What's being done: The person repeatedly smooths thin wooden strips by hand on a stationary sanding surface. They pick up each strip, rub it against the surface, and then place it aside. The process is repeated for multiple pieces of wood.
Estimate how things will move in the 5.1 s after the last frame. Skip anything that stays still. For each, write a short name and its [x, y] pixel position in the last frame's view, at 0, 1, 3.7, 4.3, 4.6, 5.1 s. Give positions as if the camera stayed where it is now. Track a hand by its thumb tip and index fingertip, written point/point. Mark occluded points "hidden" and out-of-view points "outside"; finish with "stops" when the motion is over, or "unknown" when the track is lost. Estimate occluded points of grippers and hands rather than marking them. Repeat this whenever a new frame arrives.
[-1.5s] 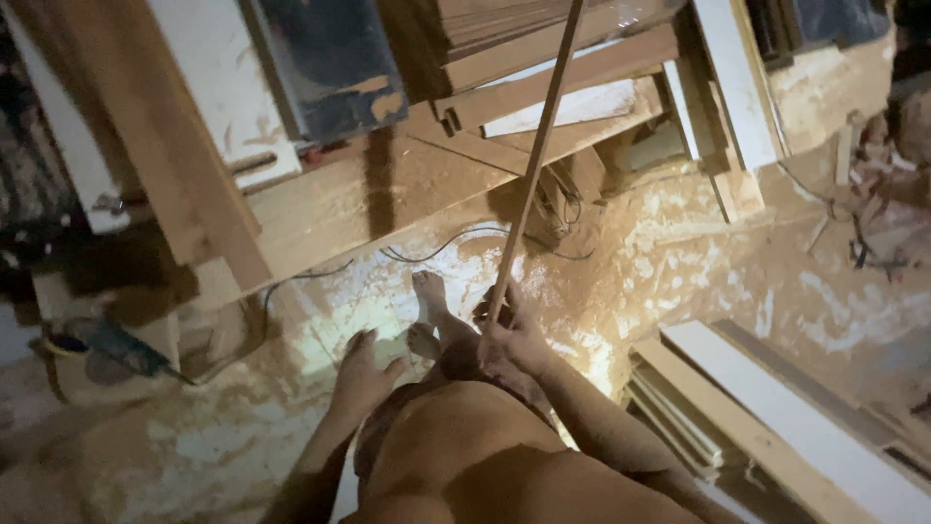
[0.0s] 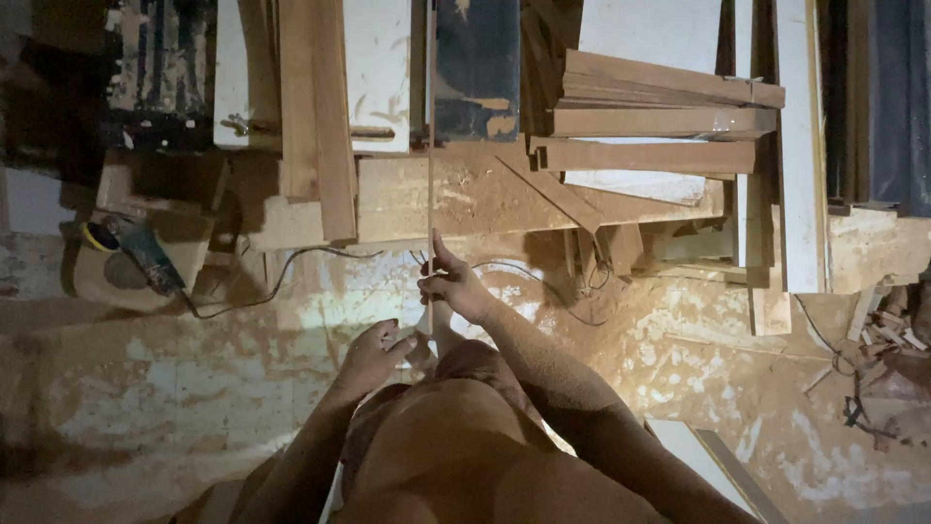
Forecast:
thin wooden strip: [432, 153] [432, 45] [368, 68] stops
thin wooden strip: [647, 156] [647, 156] [664, 168] [674, 192] [619, 193] [487, 206]
left hand: [416, 333]/[392, 321] [415, 296]/[395, 285] [380, 318]/[364, 316] [335, 345]/[324, 343] [361, 341]/[351, 345] [356, 343]/[337, 336]
right hand: [420, 282]/[431, 230] [421, 168]/[428, 125] [583, 194]/[590, 205] [601, 216]/[602, 223] [557, 312]/[558, 282] [486, 345]/[476, 319]

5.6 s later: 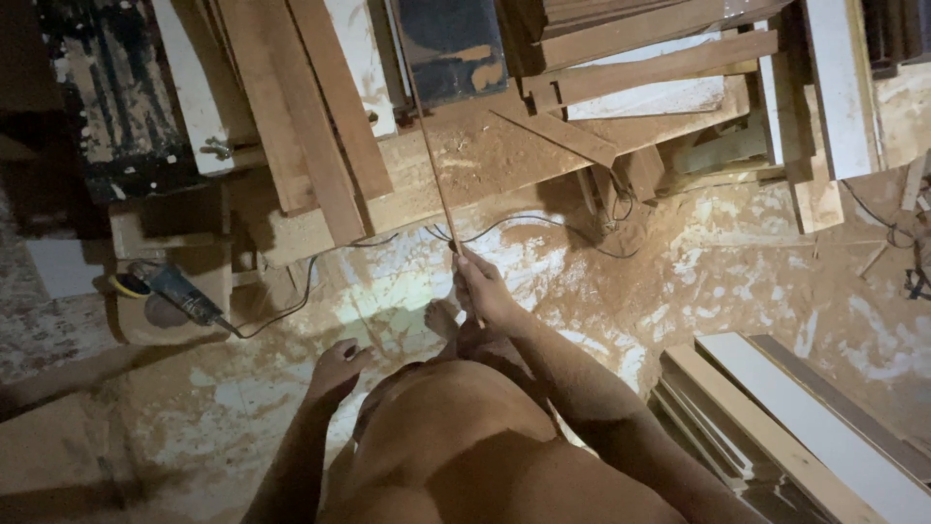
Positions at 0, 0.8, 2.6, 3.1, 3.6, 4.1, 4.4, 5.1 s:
thin wooden strip: [435, 167] [418, 117] [419, 170] stops
thin wooden strip: [662, 67] [662, 67] [703, 120] [612, 196] [440, 225] [420, 165] [415, 123] [398, 77]
left hand: [374, 347]/[354, 340] [379, 345]/[356, 340] [419, 415]/[411, 402] [343, 398]/[322, 407] [349, 441]/[334, 466] [355, 404]/[344, 421] [356, 388]/[344, 403] [415, 293]/[400, 289]
right hand: [461, 260]/[452, 245] [433, 204]/[426, 205] [629, 178]/[631, 181] [554, 314]/[548, 285] [463, 283]/[460, 255] [443, 233]/[439, 205] [437, 201]/[424, 189] [422, 145]/[419, 136]

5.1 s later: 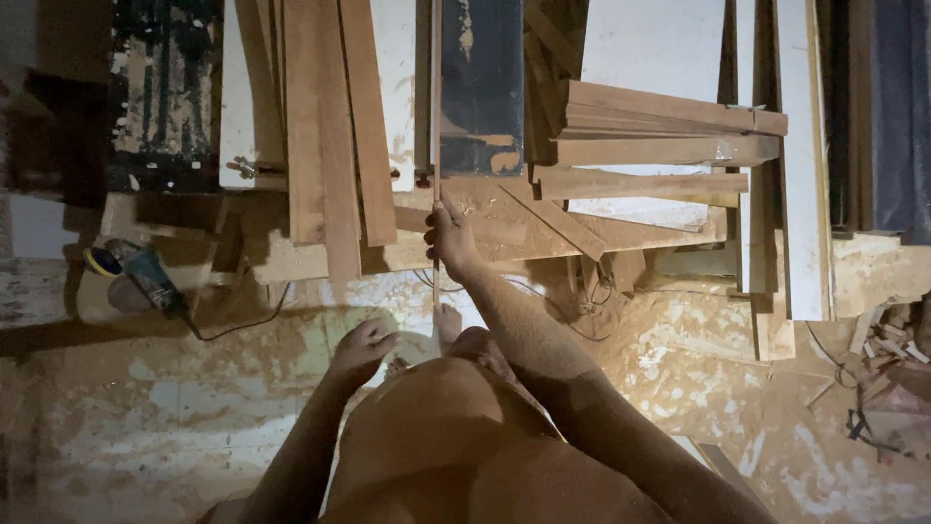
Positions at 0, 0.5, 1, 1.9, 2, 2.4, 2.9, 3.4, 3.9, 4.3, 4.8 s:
thin wooden strip: [436, 146] [439, 114] [441, 99] [444, 82] [445, 82] [444, 83] [445, 81] [442, 76] [440, 68] [439, 63] [437, 59]
left hand: [398, 334]/[383, 326] [440, 247]/[437, 272] [433, 225]/[437, 248] [445, 169]/[445, 208] [442, 166]/[442, 207] [456, 225]/[424, 233] [408, 297]/[387, 301] [405, 309]/[390, 310] [396, 314]/[383, 317] [392, 318]/[380, 321] [394, 321]/[385, 326]
right hand: [439, 202]/[438, 191] [438, 179]/[436, 172] [440, 154]/[442, 145] [440, 220]/[440, 199] [446, 213]/[441, 195] [442, 200]/[441, 174] [443, 160]/[443, 144] [442, 153]/[442, 145] [441, 136]/[441, 123] [440, 126]/[439, 119] [437, 134]/[438, 140]

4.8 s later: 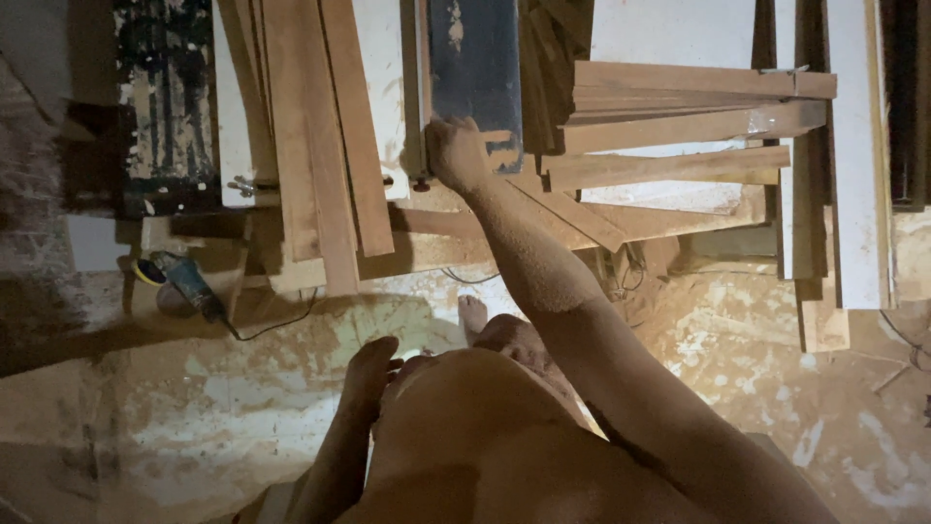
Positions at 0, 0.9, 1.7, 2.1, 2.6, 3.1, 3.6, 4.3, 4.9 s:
thin wooden strip: [425, 65] [428, 83] [428, 100] [426, 124] [429, 194] [435, 290] [542, 386] [438, 250] [429, 186]
left hand: [400, 335]/[394, 338] [431, 240]/[425, 226] [439, 187]/[434, 159] [445, 230]/[434, 204] [446, 311]/[438, 273] [437, 394]/[445, 371] [502, 420]/[495, 382] [452, 251]/[446, 260] [440, 281]/[425, 270]
right hand: [431, 143]/[434, 148] [431, 197]/[437, 186] [427, 232]/[439, 225] [436, 268]/[441, 260] [439, 340]/[445, 337] [456, 456]/[461, 448] [561, 450]/[572, 416] [449, 332]/[451, 303] [435, 284]/[423, 282]

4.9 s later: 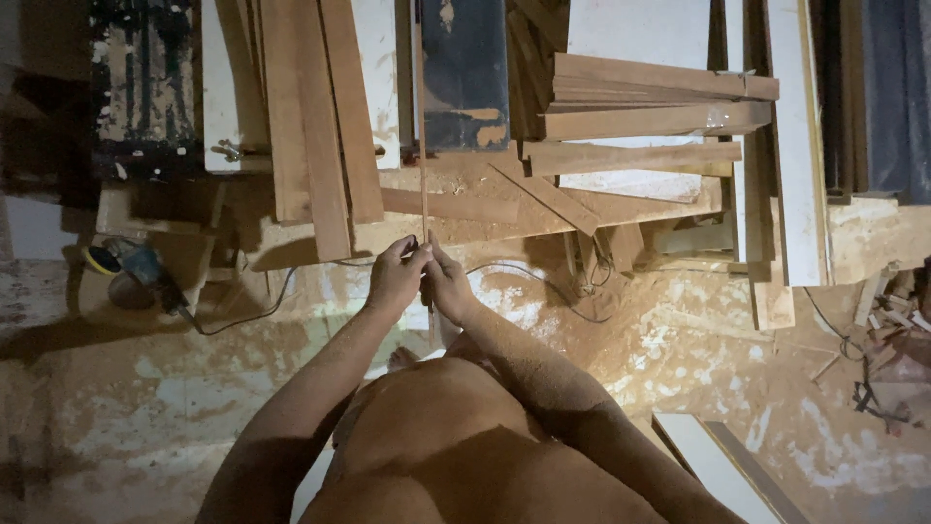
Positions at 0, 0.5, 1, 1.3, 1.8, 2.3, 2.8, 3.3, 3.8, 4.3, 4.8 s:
thin wooden strip: [423, 153] [421, 150] [420, 138] [422, 119] [420, 95] [420, 90] [419, 75] [417, 64] stops
left hand: [433, 245]/[416, 239] [434, 247]/[411, 237] [440, 289]/[425, 240] [429, 282]/[428, 233] [428, 254]/[425, 218] [427, 208]/[424, 191] [425, 168]/[422, 161] [423, 146]/[417, 135] [423, 130]/[416, 101] [421, 141]/[421, 116] [415, 133]/[421, 97]
right hand: [428, 249]/[414, 249] [418, 222]/[408, 229] [424, 198]/[426, 182] [420, 181]/[422, 168] [419, 150]/[423, 141] [452, 229]/[451, 226] [481, 262]/[483, 262] [486, 262]/[489, 263] [492, 266]/[493, 267] [480, 254]/[483, 252] [490, 254]/[491, 254]

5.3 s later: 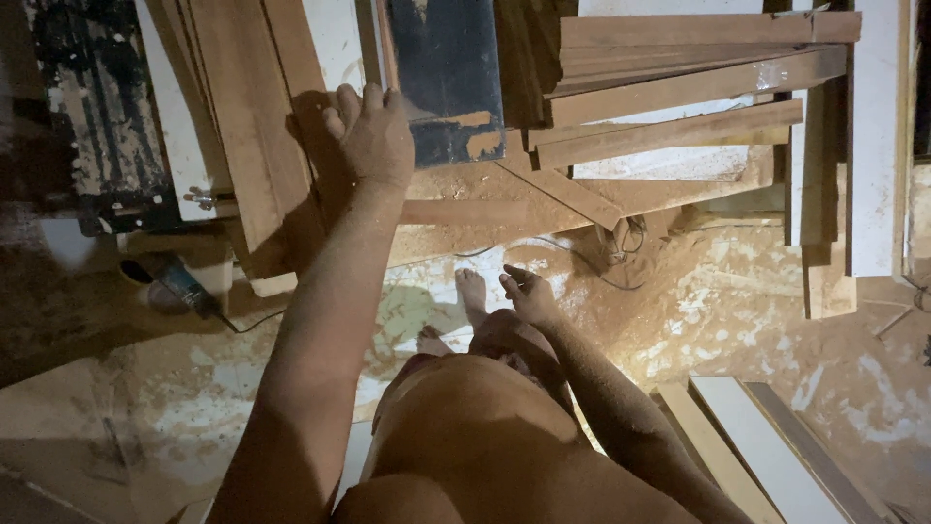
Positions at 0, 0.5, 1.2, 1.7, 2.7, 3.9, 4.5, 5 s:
thin wooden strip: [388, 51] [388, 42] [384, 29] [386, 47] [388, 101] [408, 252] [385, 275] [315, 166]
left hand: [392, 116]/[394, 96] [389, 116]/[396, 91] [393, 103]/[389, 73] [402, 131]/[398, 124] [441, 255]/[431, 257] [375, 411]/[368, 399] [363, 424]/[358, 412] [343, 440]/[335, 431]
right hand: [502, 273]/[506, 268] [508, 278]/[510, 272] [511, 282]/[513, 277] [466, 229]/[466, 220] [398, 193]/[409, 193] [429, 351]/[432, 342] [422, 415]/[440, 375] [394, 265]/[412, 246]

